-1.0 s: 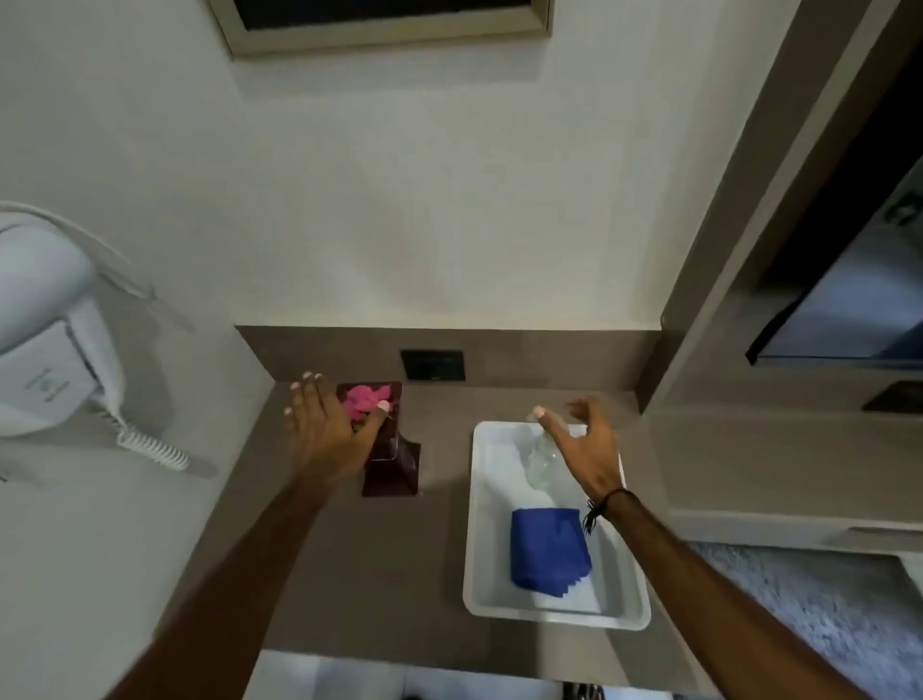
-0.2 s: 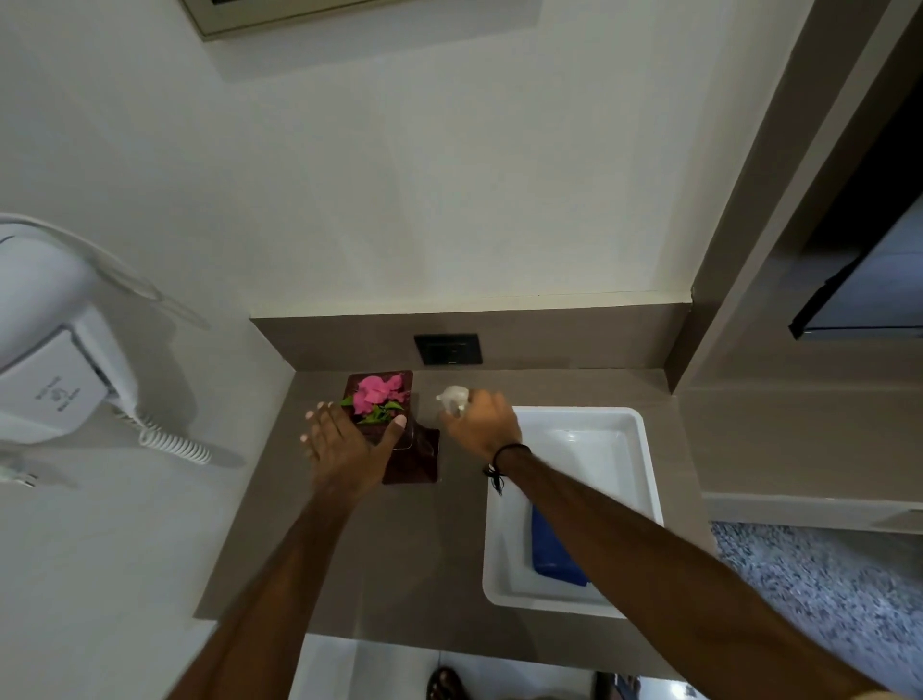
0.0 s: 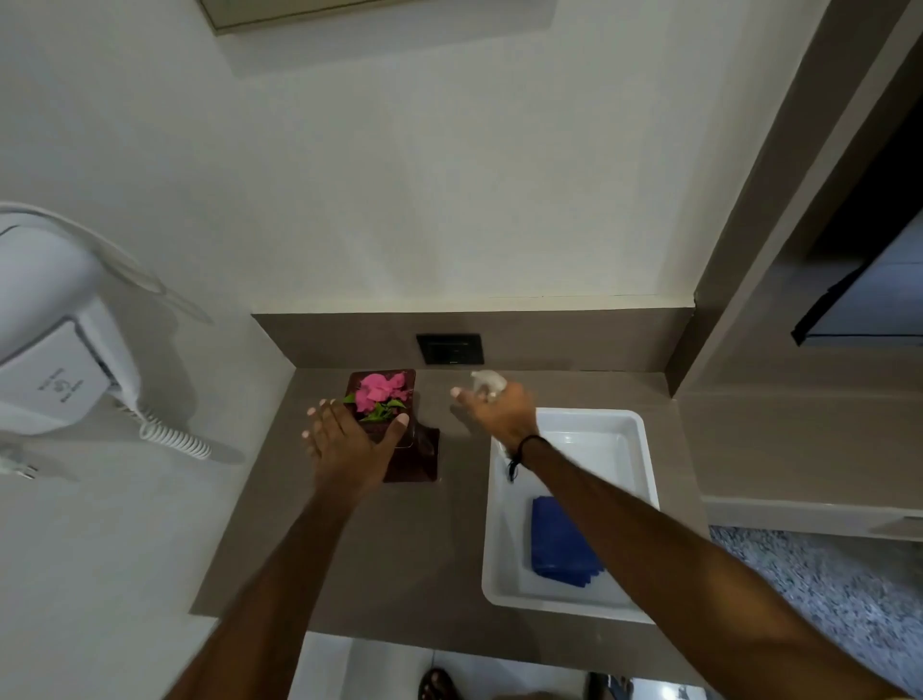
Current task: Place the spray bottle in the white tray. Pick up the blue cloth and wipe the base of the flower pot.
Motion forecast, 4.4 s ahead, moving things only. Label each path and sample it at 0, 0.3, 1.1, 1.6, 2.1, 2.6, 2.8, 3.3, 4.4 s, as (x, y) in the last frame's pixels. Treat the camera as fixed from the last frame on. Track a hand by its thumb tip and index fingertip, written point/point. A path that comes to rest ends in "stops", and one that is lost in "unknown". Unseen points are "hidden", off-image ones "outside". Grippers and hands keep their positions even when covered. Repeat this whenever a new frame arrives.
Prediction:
clear spray bottle: (486, 395) (551, 419) stops
blue cloth: (562, 543) (562, 543) (561, 534) (424, 420) (420, 419) (443, 409) (447, 412) (420, 414) (452, 454)
left hand: (401, 420)/(331, 400) (402, 420)/(331, 401) (401, 420)/(331, 402) (399, 421)/(331, 402) (399, 420)/(331, 400) (399, 420)/(332, 401) (399, 420)/(333, 402) (400, 422)/(332, 401) (413, 420)/(363, 383)
right hand: (458, 392)/(476, 406) (526, 389)/(529, 404) (546, 516)/(561, 507) (422, 449)/(417, 427) (422, 444)/(414, 431) (438, 444)/(433, 429) (439, 447)/(435, 428) (424, 440)/(423, 415) (478, 444)/(470, 428)

